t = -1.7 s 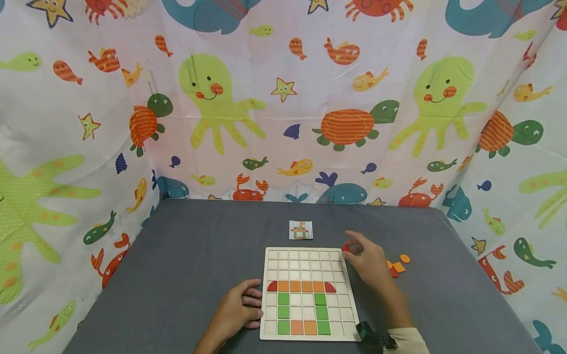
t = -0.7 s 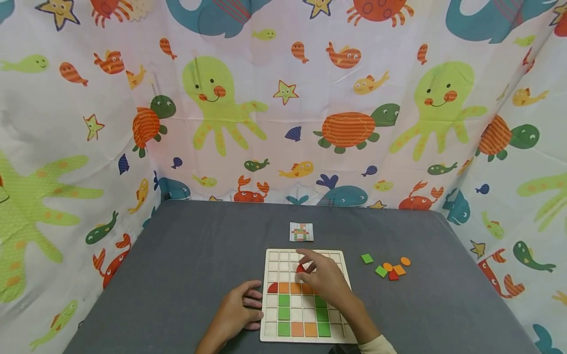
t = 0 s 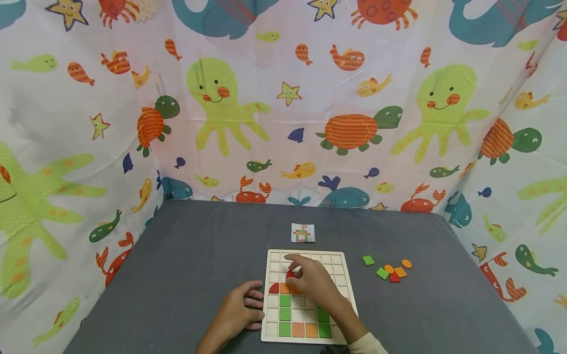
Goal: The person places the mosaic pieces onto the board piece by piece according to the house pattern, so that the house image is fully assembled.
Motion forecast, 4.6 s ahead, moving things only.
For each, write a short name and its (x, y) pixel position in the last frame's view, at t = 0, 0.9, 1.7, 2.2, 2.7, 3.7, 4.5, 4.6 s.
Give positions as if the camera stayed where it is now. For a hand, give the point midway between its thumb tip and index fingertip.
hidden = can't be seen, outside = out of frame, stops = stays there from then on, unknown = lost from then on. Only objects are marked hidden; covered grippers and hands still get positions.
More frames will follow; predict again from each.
right hand: (289, 267) (285, 269) (287, 269) (311, 258) (338, 249) (367, 253) (370, 258) (370, 258)

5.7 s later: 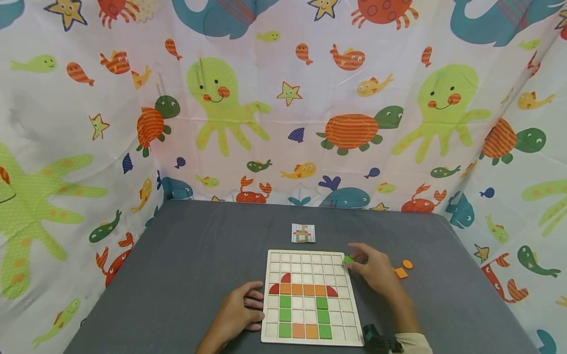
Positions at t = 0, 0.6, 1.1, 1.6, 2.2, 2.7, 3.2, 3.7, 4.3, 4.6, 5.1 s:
green square tile: (348, 261) (326, 263) (312, 270) (301, 278) stops
right hand: (351, 254) (329, 257) (314, 263) (302, 270) (299, 270) (306, 265) (332, 256) (357, 257) (374, 263) (380, 265) (382, 268)

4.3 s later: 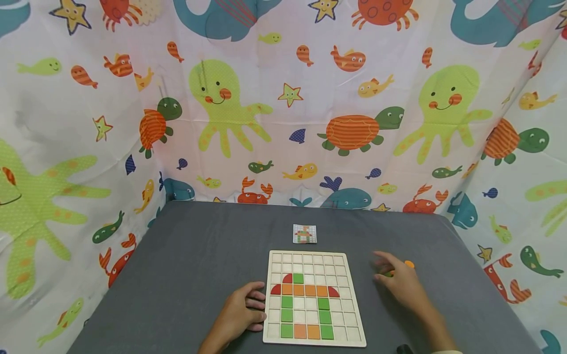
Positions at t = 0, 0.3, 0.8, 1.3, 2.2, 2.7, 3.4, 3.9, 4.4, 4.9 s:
green square tile: (384, 274) (384, 274) (384, 276) (379, 273) (343, 272) (323, 276) (311, 278) stops
right hand: (376, 264) (382, 266) (384, 268) (380, 265) (345, 264) (324, 267) (311, 269) (311, 268) (330, 264) (359, 259)

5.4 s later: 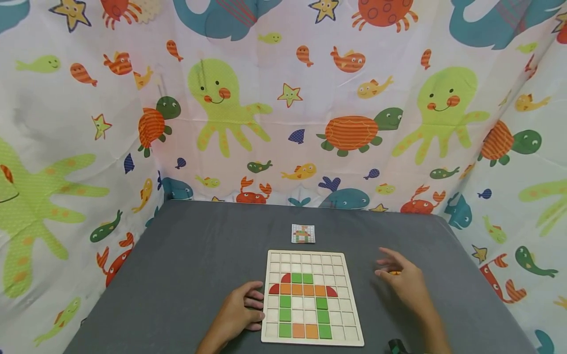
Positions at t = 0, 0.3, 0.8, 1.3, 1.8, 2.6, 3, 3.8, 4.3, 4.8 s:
red quarter-circle tile: hidden hidden (394, 278) (390, 280) (387, 280) (381, 277) (370, 273) (336, 276) (323, 278) (320, 278)
right hand: (378, 258) (385, 262) (396, 267) (395, 269) (389, 272) (383, 268) (372, 264) (338, 265) (324, 267) (321, 268)

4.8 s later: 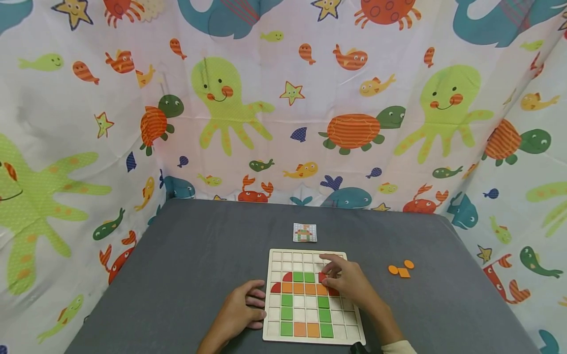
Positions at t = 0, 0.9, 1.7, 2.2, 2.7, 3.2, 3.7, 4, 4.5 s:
orange square tile: (404, 272) (404, 272) (404, 272) (404, 272) (404, 274) (404, 273) (388, 263) (374, 261) (351, 262)
right hand: (323, 267) (347, 258) (386, 257) (400, 264) (406, 268) (406, 265) (392, 257) (378, 253) (355, 254)

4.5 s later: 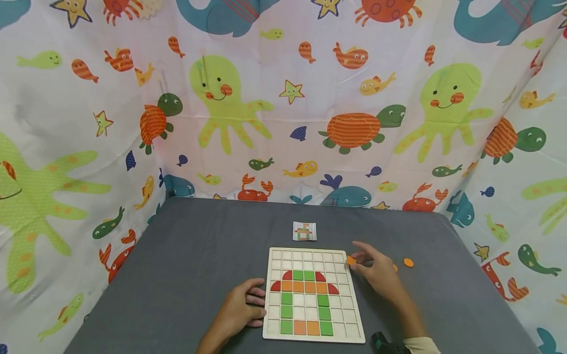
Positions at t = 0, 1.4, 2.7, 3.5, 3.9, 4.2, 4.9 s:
orange square tile: (351, 261) (313, 266) (308, 266) stops
right hand: (354, 253) (314, 256) (318, 254) (355, 249) (375, 250) (387, 255) (395, 261)

